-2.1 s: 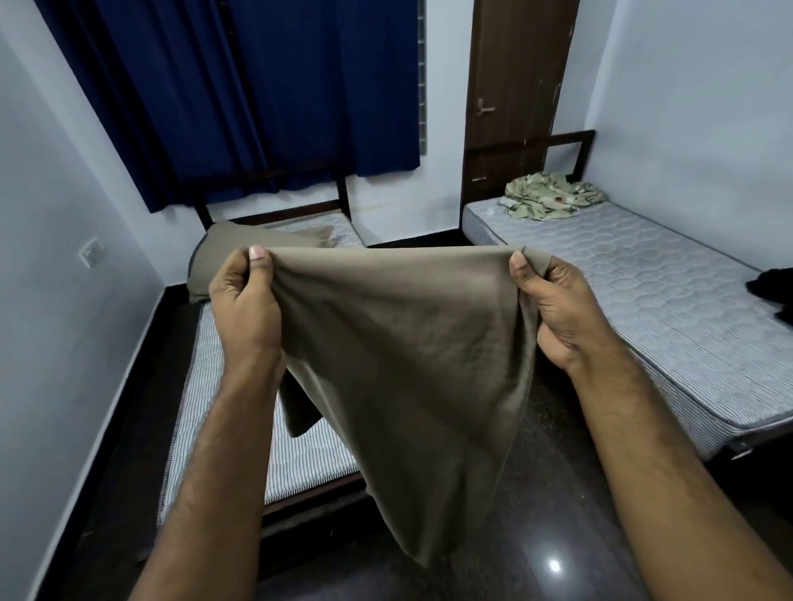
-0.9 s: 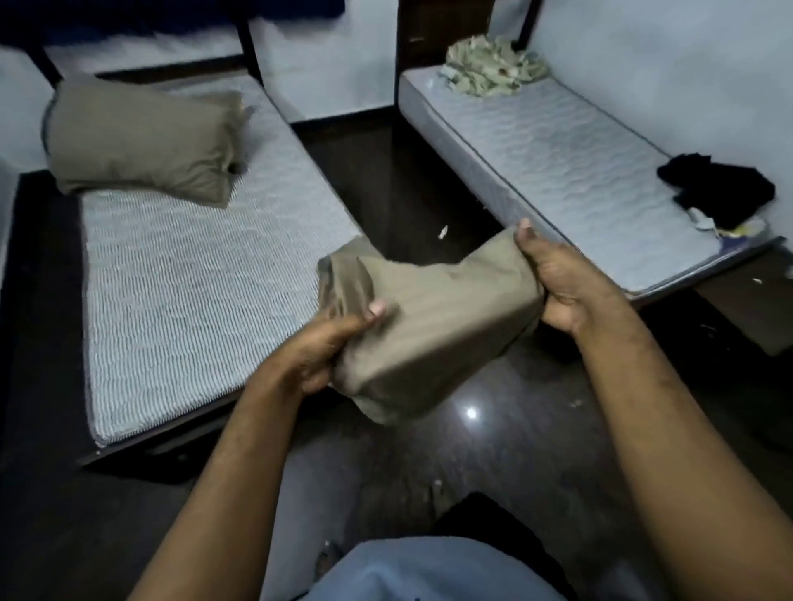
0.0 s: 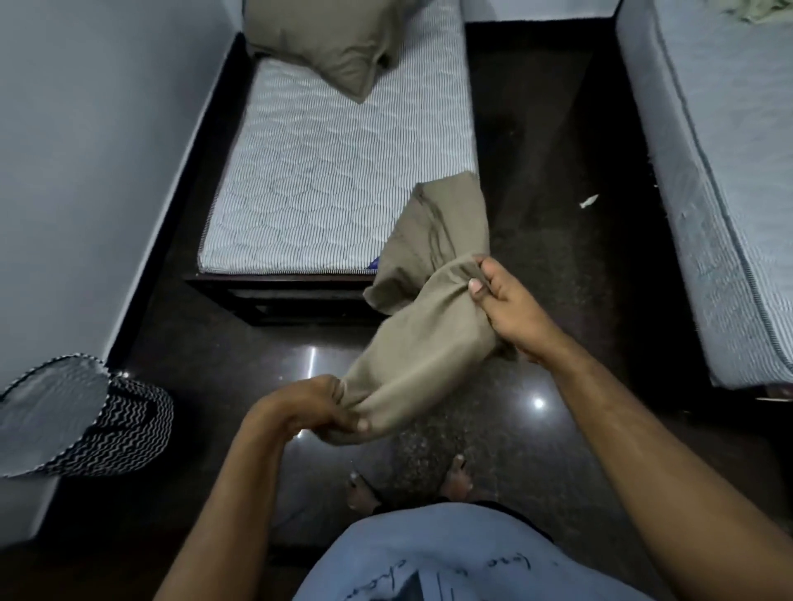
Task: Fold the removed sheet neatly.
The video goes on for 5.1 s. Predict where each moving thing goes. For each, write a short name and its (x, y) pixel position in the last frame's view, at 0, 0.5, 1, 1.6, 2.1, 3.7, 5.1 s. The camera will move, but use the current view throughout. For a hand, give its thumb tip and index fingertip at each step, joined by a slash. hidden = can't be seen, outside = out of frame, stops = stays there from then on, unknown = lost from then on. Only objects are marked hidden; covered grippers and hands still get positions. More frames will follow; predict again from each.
khaki bed sheet: (424, 328) (415, 369) (410, 371) (325, 232) hidden hidden (458, 432)
left hand: (371, 432)/(357, 418) (383, 441)/(374, 422) (327, 399)/(336, 391) (41, 175)/(127, 183) unknown
right hand: (464, 279)/(455, 264) (464, 429)/(457, 392) (451, 352)/(455, 343) outside unknown

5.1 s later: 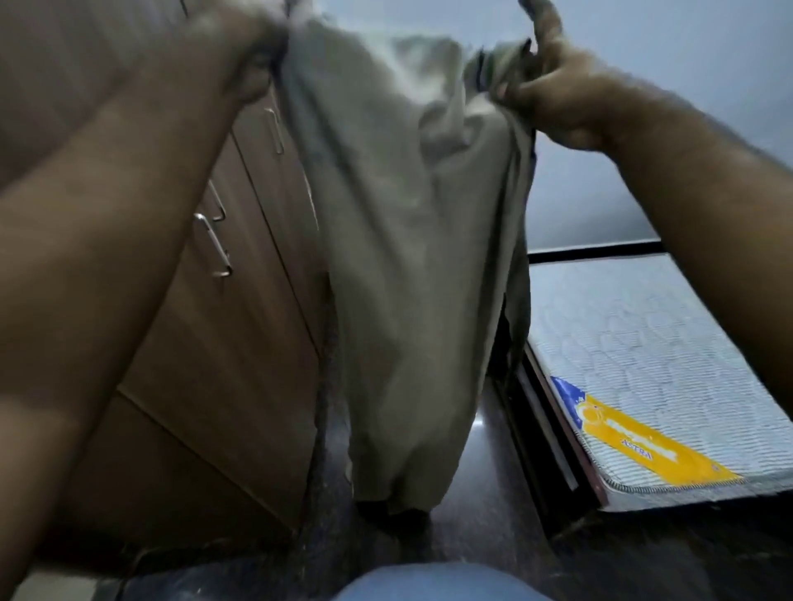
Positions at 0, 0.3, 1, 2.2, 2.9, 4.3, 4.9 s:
khaki bed sheet: (415, 254) (436, 275) (397, 344) (411, 273) (416, 381) (443, 405) (440, 342)
right hand: (497, 97)/(510, 16) (531, 70)/(515, 50) (495, 245)/(489, 236) (605, 191)/(536, 184) (485, 355)/(478, 319) (528, 324)/(511, 329) (558, 251)/(547, 246)

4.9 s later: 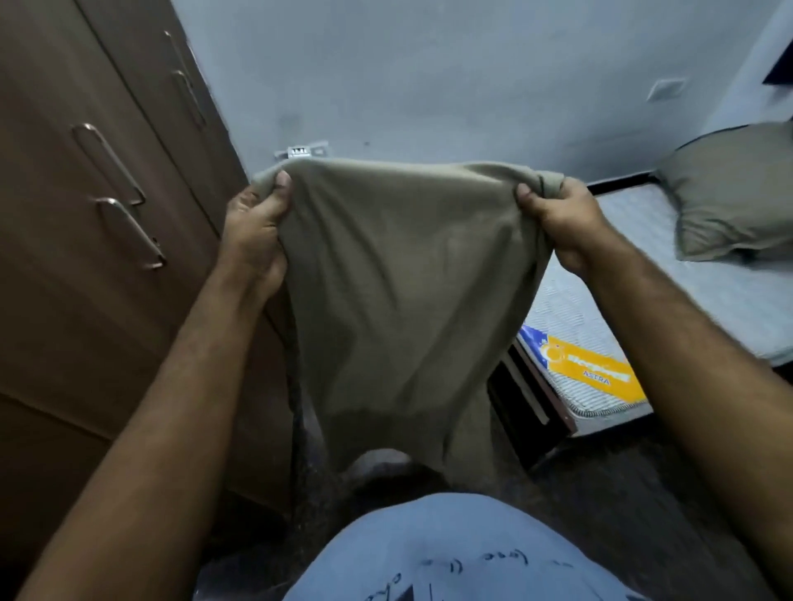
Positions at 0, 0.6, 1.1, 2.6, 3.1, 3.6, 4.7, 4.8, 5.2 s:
khaki bed sheet: (409, 304) (395, 286) (367, 296) (472, 156) (466, 135) (488, 117) (615, 132) (611, 133) (573, 165)
left hand: (296, 180)/(313, 178) (278, 190)/(289, 190) (256, 174)/(264, 168) (433, 58)/(434, 43) unknown
right hand: (517, 192)/(505, 188) (530, 170)/(530, 151) (501, 183)/(510, 148) (606, 122)/(608, 122) (570, 88)/(565, 86) (605, 104)/(602, 98) outside outside (696, 150)/(694, 151)

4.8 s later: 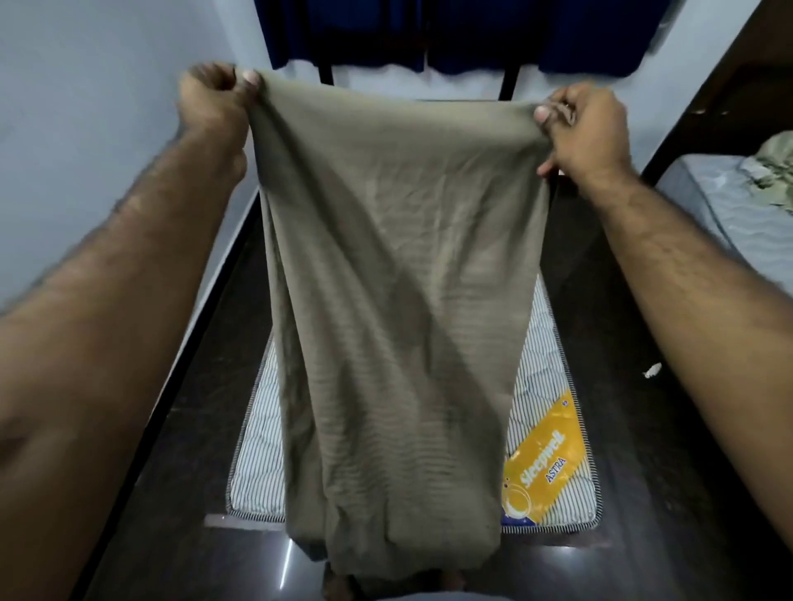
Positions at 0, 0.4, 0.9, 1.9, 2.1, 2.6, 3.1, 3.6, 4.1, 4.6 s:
khaki bed sheet: (399, 322) (389, 391) (386, 476) (395, 472) (393, 455) (389, 456) (396, 444) (409, 454) (411, 454) (399, 450)
left hand: (251, 72)/(241, 79) (276, 241)/(275, 254) (269, 481)/(258, 512) (349, 454)/(339, 466) (347, 431)/(339, 441) (327, 409)/(311, 425) (333, 392)/(333, 404) (355, 399)/(363, 399) (346, 406)/(355, 405) (330, 385)/(326, 402)
right hand: (542, 108)/(542, 115) (503, 270)/(500, 271) (492, 500)/(482, 486) (462, 434)/(458, 434) (451, 413)/(451, 412) (445, 396)/(448, 408) (472, 394)/(468, 399) (486, 400)/(487, 406) (488, 396)/(489, 408) (474, 395)/(473, 411)

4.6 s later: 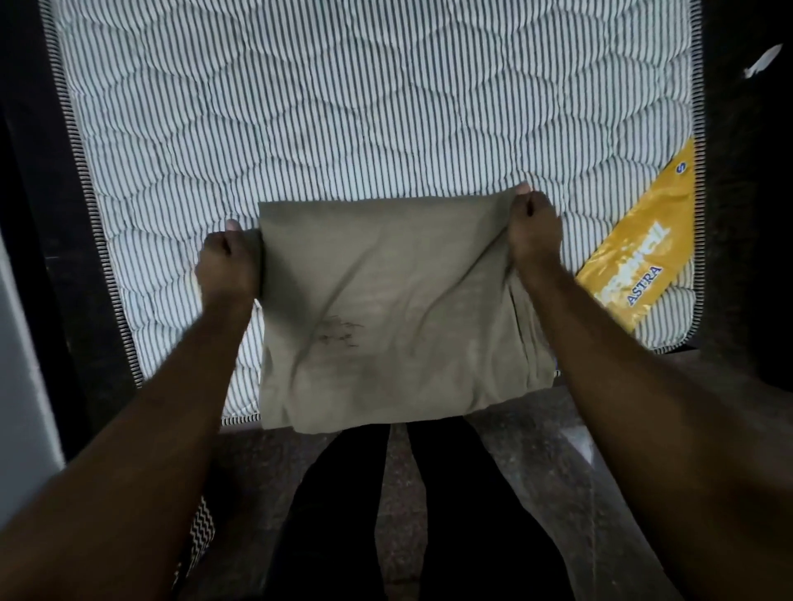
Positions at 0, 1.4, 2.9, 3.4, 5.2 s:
khaki bed sheet: (396, 310) (399, 309) (379, 216) (362, 249) hidden
left hand: (235, 222)/(243, 250) (248, 215)/(255, 236) (155, 295)/(180, 261) (152, 280)/(168, 261) unknown
right hand: (525, 189)/(517, 215) (511, 237)/(527, 234) (612, 265)/(618, 195) (557, 221)/(564, 185) unknown

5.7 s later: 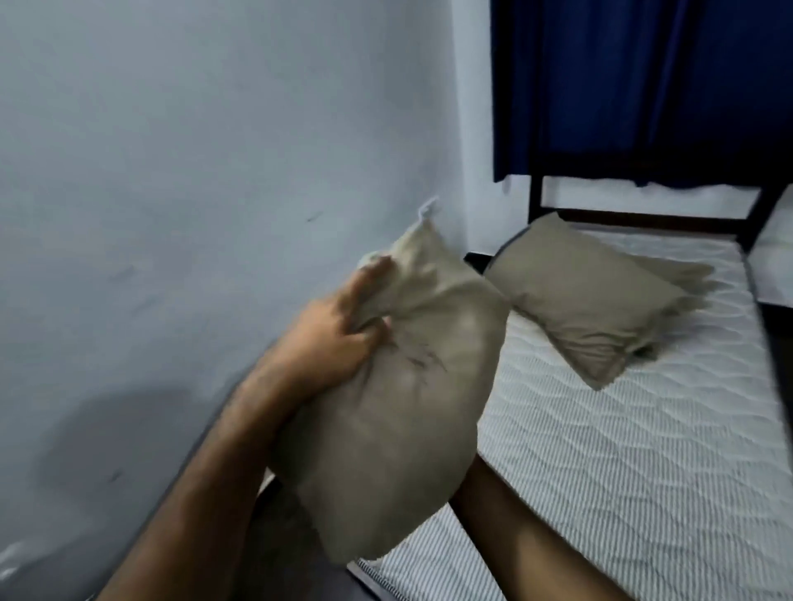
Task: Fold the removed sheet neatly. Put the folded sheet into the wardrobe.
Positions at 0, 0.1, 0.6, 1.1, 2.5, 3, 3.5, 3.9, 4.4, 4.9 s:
khaki bed sheet: (396, 390) (375, 421) (241, 491) outside outside outside outside outside outside hidden
left hand: (396, 320)/(393, 253) (367, 342)/(352, 292) (168, 464)/(211, 481) outside outside outside outside outside outside unknown

